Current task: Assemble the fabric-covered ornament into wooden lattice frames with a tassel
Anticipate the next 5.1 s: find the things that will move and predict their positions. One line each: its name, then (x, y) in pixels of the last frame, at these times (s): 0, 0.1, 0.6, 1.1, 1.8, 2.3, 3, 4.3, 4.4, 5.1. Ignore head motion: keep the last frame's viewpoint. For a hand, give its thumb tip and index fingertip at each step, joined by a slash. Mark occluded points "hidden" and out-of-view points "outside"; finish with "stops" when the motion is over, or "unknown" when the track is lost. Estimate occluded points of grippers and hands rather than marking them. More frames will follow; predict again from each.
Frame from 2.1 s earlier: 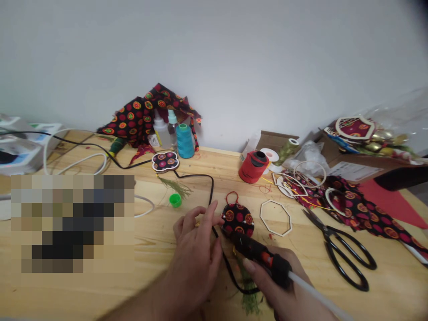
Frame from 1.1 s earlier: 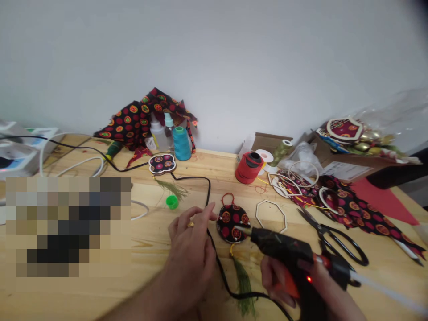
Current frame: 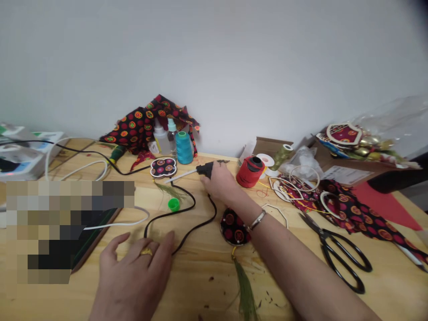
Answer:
octagonal wooden frame: (274, 217) (274, 217) (274, 217) (277, 219) (276, 252) (266, 261) (277, 289) (242, 221) stops
left hand: (163, 251)/(173, 234) (160, 248)/(169, 231) (178, 253)/(193, 229) (199, 239)/(207, 223) (247, 245)/(257, 246) (239, 249)/(242, 262) (244, 260)/(246, 277) (225, 216)/(226, 209) (224, 217)/(227, 211) (225, 217)/(227, 212)
right hand: (204, 177)/(211, 168) (212, 176)/(214, 171) (285, 208)/(281, 209) (283, 205)/(280, 209) (285, 248)/(279, 221) (281, 244)/(281, 256) (261, 250)/(255, 251) (249, 212)/(247, 215) (248, 212)/(245, 215) (249, 212)/(244, 212)

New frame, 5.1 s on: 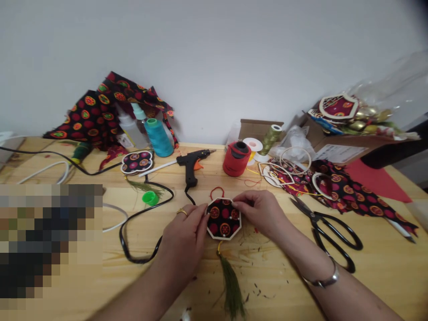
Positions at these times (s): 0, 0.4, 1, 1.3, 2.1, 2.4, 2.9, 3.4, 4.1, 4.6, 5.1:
left hand: (207, 213)/(210, 207) (206, 213)/(209, 206) (205, 213)/(209, 207) (208, 213)/(209, 206) (223, 232)/(213, 205) (221, 232)/(213, 205) (221, 233)/(210, 204) (221, 233)/(211, 203) (228, 231)/(216, 196) stops
right hand: (235, 203)/(229, 205) (235, 203)/(229, 205) (234, 203)/(230, 206) (233, 201)/(229, 206) (234, 202)/(230, 206) (235, 203)/(230, 207) (236, 204)/(231, 206) (237, 203)/(231, 207) (243, 214)/(237, 217) (242, 213)/(244, 226) (242, 213)/(246, 227)

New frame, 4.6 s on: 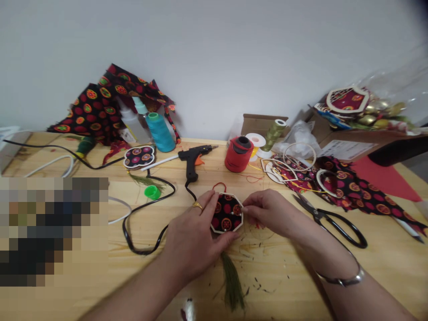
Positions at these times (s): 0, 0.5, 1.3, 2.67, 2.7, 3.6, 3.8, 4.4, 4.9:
left hand: (231, 229)/(218, 193) (229, 229)/(217, 193) (220, 232)/(209, 194) (221, 229)/(214, 196) stops
right hand: (243, 208)/(245, 221) (243, 208)/(247, 222) (235, 232)/(227, 199) (235, 227)/(226, 201) (235, 227)/(226, 201) (234, 225)/(224, 200) (235, 225)/(225, 200) (236, 228)/(226, 200) (230, 227)/(220, 197)

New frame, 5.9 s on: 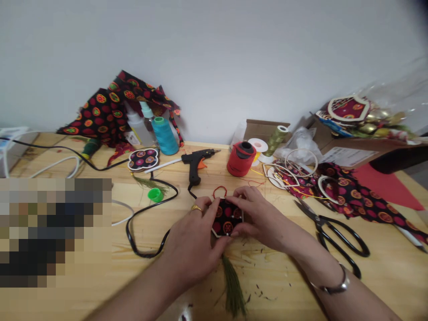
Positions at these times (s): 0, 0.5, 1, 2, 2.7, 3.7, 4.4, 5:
left hand: (224, 231)/(219, 198) (225, 230)/(219, 198) (224, 231)/(218, 199) (223, 233)/(216, 199) (219, 230)/(219, 204) (219, 231)/(217, 204) (218, 231)/(217, 203) (215, 234)/(216, 204)
right hand: (234, 230)/(222, 203) (235, 228)/(222, 203) (235, 228)/(222, 202) (235, 230)/(223, 204) (234, 230)/(223, 205) (233, 238)/(224, 199) (232, 236)/(224, 199) (229, 243)/(222, 203)

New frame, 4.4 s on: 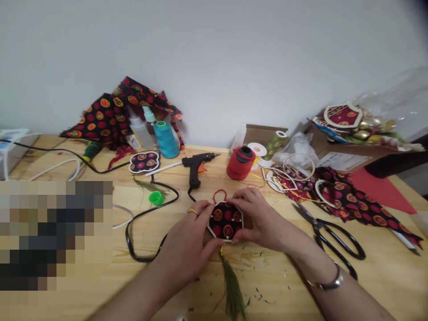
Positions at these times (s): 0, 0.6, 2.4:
small translucent plastic bag: (298, 152) (298, 152) (300, 142)
right hand: (232, 239)/(224, 202) (230, 246)/(222, 206) (302, 134)/(303, 153)

